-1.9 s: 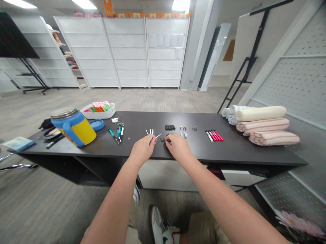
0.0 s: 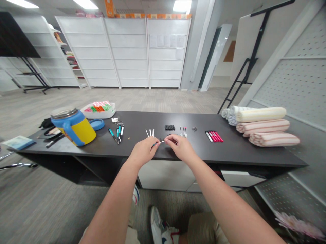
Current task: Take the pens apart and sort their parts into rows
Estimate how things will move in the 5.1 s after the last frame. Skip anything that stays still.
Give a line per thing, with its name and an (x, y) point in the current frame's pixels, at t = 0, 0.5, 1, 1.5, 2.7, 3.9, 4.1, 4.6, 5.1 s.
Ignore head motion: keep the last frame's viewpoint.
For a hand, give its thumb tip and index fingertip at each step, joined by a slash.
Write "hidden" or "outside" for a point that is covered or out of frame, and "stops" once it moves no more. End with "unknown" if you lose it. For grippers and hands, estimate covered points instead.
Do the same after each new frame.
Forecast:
teal pen barrel: (154, 144) (140, 139) (141, 141) (144, 142) (158, 146) (157, 140) stops
white pen refill: (162, 142) (150, 130) (144, 135) (148, 136) stops
left hand: (158, 144)/(159, 144) (144, 137)/(144, 140) (144, 140)/(140, 143) (147, 142)/(146, 142) (158, 151)/(163, 141) (157, 137)/(156, 137) (156, 136)/(154, 137) (158, 137)/(156, 138) (159, 138)/(157, 138)
right hand: (166, 141)/(165, 142) (170, 136)/(169, 135) unknown

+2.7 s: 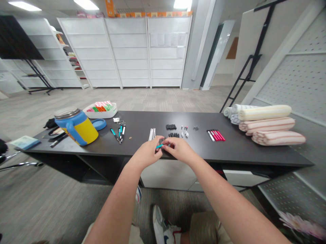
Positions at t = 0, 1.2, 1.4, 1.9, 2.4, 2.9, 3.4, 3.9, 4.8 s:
teal pen barrel: (159, 146) (158, 139) (157, 139) (157, 139) (158, 140) (166, 142) (179, 147) (203, 135) (207, 134)
left hand: (159, 151)/(164, 140) (158, 136)/(157, 136) (157, 135)/(155, 136) (159, 136)/(157, 137) (160, 137)/(158, 137) (167, 141)/(164, 139) (178, 147)/(178, 142) (174, 148)/(174, 150) (122, 136)/(119, 136)
right hand: (163, 147)/(162, 147) (161, 148)/(162, 146) (162, 149)/(163, 149) (187, 145)/(188, 147) (187, 138)/(190, 140) (182, 144)/(182, 144) (183, 151)/(180, 152) (205, 140)/(207, 141) (208, 138)/(211, 139)

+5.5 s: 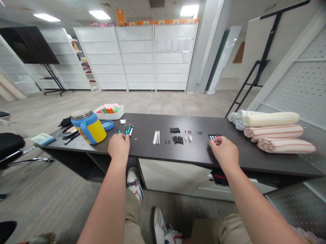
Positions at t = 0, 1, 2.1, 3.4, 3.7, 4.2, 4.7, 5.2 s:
teal pen with black grip: (127, 131) (178, 144) (183, 144) (181, 144) (181, 143) (179, 141) stops
left hand: (128, 135)/(126, 137) (164, 144)/(164, 143) (169, 142)/(168, 151) (168, 140)/(165, 149) stops
right hand: (212, 141)/(215, 143) (198, 140)/(194, 151) (194, 143)/(194, 150) (192, 145)/(190, 146) (193, 145)/(192, 146) (195, 140)/(195, 142) (199, 138)/(195, 138) (199, 140)/(198, 141)

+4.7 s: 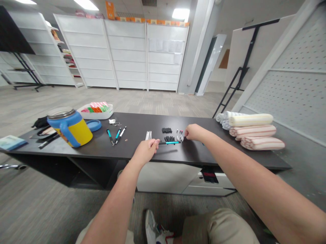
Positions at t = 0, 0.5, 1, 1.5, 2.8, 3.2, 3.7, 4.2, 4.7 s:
teal pen with black grip: (170, 143) (170, 143) (171, 144) (171, 144) (172, 147) (174, 147) (179, 145) (180, 146) (181, 147)
left hand: (159, 140)/(156, 150) (159, 141)/(156, 150) (159, 141)/(157, 151) (159, 141)/(157, 151) (162, 144)/(157, 155) (162, 144)/(158, 155) (159, 142)/(161, 146) (164, 147)/(166, 146) (172, 150)/(170, 148)
right hand: (190, 138)/(186, 138) (190, 140)/(189, 141) (187, 138)/(184, 137) (189, 135)/(188, 136) (175, 149)/(174, 148) (175, 149)/(174, 148) (178, 147)/(177, 147) (175, 149)/(172, 148) (175, 149)/(178, 154)

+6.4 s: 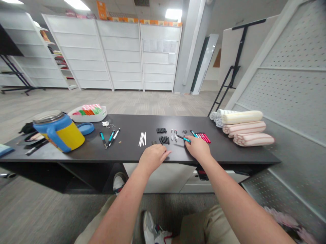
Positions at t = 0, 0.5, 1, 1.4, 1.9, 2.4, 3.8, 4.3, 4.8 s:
teal pen with black grip: (185, 139) (183, 136) (183, 136) (189, 135) (190, 135) (190, 135) (162, 149) stops
left hand: (170, 152)/(165, 154) (169, 152)/(164, 154) (169, 152)/(164, 155) (168, 151)/(164, 154) (168, 151)/(163, 155) (167, 151)/(163, 155) (162, 151)/(162, 150) (160, 146)/(157, 157) (160, 148)/(159, 151)
right hand: (187, 142)/(185, 138) (186, 139)/(183, 136) (186, 139)/(184, 134) (192, 139)/(193, 136) (193, 139)/(194, 140) (192, 139)/(195, 141) (164, 149)/(164, 152) (165, 148)/(167, 156) (165, 147)/(167, 154)

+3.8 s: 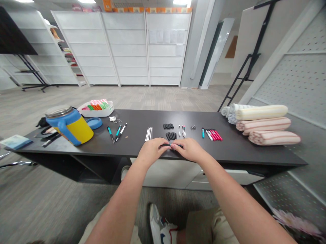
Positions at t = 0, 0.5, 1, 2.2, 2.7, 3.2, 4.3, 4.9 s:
teal pen with black grip: (169, 145) (170, 145) (171, 144) (171, 145) (172, 143) (172, 147) (173, 146) (178, 140)
left hand: (170, 147)/(169, 146) (167, 142)/(164, 153) (168, 144)/(167, 148) (169, 147)/(170, 147) (164, 143)/(164, 143) (172, 151)/(173, 150) (168, 148)/(166, 147) (148, 139)/(147, 138)
right hand: (172, 145)/(171, 149) (172, 145)/(175, 152) (173, 144)/(174, 150) (173, 145)/(175, 152) (177, 142)/(179, 150) (172, 148)/(175, 154) (175, 146)/(177, 153) (184, 140)/(184, 148)

